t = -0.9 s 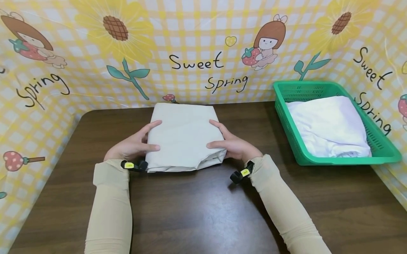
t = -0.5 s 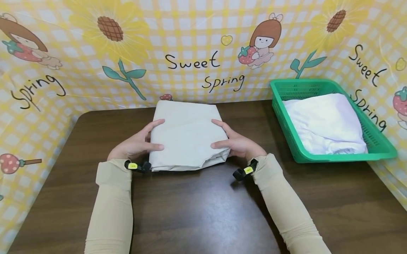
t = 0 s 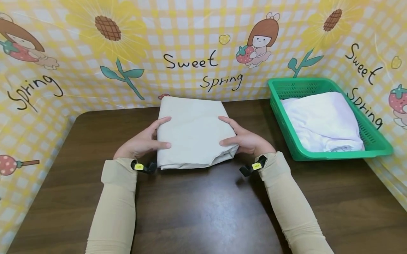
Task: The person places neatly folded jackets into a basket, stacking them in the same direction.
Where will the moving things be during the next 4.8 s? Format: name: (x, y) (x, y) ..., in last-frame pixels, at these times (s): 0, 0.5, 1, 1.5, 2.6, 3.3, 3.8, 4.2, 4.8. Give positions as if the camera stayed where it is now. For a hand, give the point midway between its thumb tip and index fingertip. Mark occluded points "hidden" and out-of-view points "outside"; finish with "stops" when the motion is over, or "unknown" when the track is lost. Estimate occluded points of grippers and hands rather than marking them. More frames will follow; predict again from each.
folded light beige jacket: (196, 132) (201, 128) (207, 123) (212, 117) (236, 108) (266, 101) (290, 98) (305, 103) (327, 111)
left hand: (165, 132) (167, 128) (171, 124) (173, 119) (193, 113) (223, 103) (245, 101) (259, 104) (281, 112)
right hand: (213, 130) (219, 125) (227, 116) (237, 110) (268, 99) (304, 92) (324, 94) (341, 94) (361, 106)

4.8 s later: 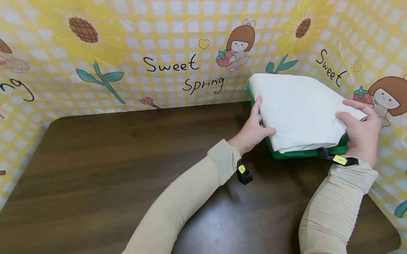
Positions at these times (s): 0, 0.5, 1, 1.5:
left hand: (259, 113) (267, 117) (270, 126) (266, 134)
right hand: (329, 106) (333, 109) (327, 116) (318, 117)

